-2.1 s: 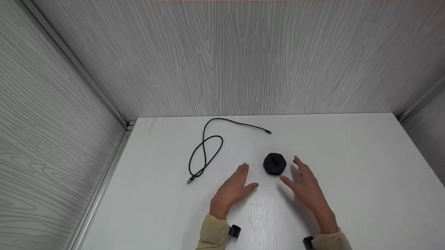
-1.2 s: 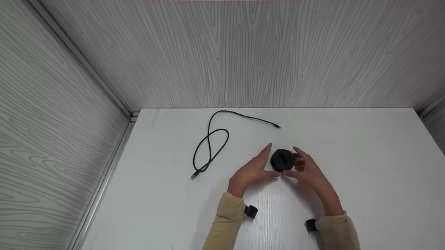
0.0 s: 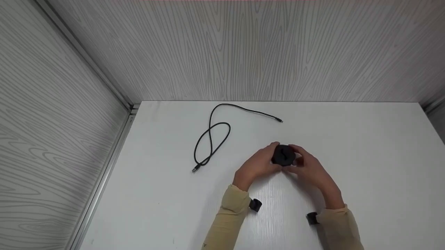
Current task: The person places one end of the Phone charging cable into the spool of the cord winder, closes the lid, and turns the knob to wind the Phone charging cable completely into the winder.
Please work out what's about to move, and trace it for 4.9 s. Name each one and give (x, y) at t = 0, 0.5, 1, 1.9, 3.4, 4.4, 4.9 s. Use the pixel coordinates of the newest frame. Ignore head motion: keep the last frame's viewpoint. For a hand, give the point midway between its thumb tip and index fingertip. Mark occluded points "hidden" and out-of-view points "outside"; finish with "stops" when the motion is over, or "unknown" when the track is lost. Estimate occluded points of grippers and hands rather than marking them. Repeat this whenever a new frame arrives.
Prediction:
black hexagonal cord winder: (283, 156) (284, 159) (283, 161) (281, 166) (281, 168) (281, 169) (279, 165)
left hand: (278, 154) (279, 156) (276, 160) (272, 165) (277, 169) (279, 169) (270, 164)
right hand: (283, 154) (283, 155) (279, 156) (274, 160) stops

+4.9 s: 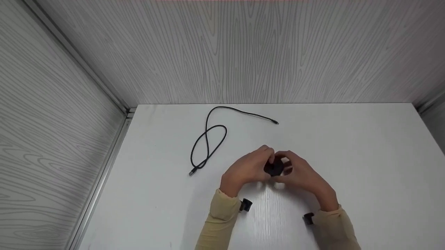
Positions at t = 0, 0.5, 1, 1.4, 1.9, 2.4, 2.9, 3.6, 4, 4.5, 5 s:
black hexagonal cord winder: (275, 167) (277, 159) (279, 156) (277, 158) (279, 158) (283, 155) (282, 155) (283, 155) (285, 154) stops
left hand: (267, 166) (274, 158) (276, 155) (275, 155) (274, 156) (276, 154) (275, 154) (274, 150) (274, 147) (275, 146) (285, 150)
right hand: (270, 163) (273, 156) (272, 152) (270, 153) (272, 153) (274, 151) (273, 152) (274, 152) (273, 150) (274, 149) (277, 149)

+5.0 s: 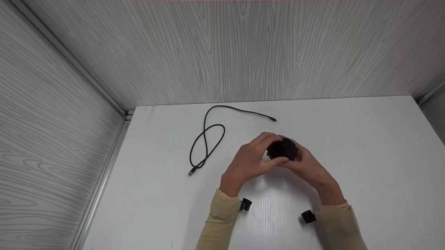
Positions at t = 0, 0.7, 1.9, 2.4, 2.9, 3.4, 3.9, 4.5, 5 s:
black hexagonal cord winder: (282, 149) (281, 155) (267, 161) (261, 163) (264, 160) (264, 167) (265, 168) stops
left hand: (282, 147) (286, 151) (260, 132) (253, 125) (252, 129) (251, 139) (251, 141) stops
right hand: (275, 147) (270, 153) (263, 158) (258, 163) (261, 160) (261, 166) stops

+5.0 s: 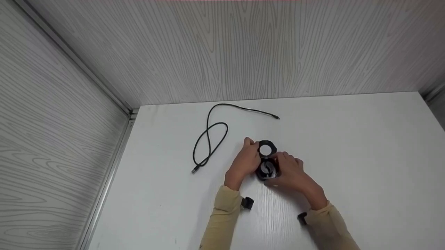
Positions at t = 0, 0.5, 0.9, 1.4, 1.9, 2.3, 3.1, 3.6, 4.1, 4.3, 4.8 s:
left hand: (254, 141) (264, 159) (264, 160) (261, 160) (257, 159) (258, 158) (262, 161) stops

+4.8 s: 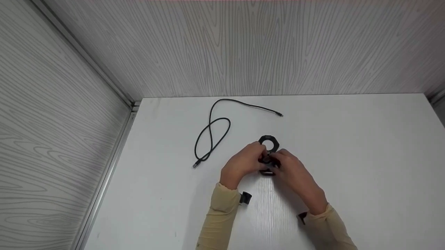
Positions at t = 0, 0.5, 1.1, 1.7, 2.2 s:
left hand: (263, 159) (263, 160) (264, 158) (260, 142) (262, 120)

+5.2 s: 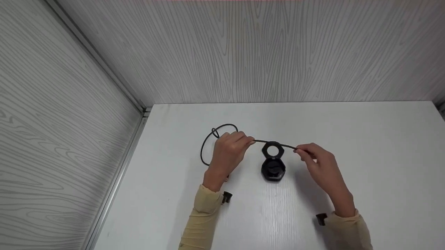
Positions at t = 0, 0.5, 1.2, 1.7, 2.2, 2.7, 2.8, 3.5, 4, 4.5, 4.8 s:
black phone charging cable: (214, 131) (216, 129) (207, 130) (226, 133) (195, 146) (195, 147) (194, 146) (192, 146) stops
left hand: (251, 138) (263, 146) (238, 136) (219, 131) (232, 138) (261, 155) (264, 157) (257, 156) (257, 158) (259, 161) (260, 162)
right hand: (294, 148) (282, 153) (297, 149) (302, 146) (294, 151) (282, 159) (280, 160) (285, 159) (286, 160) (283, 163) (283, 164)

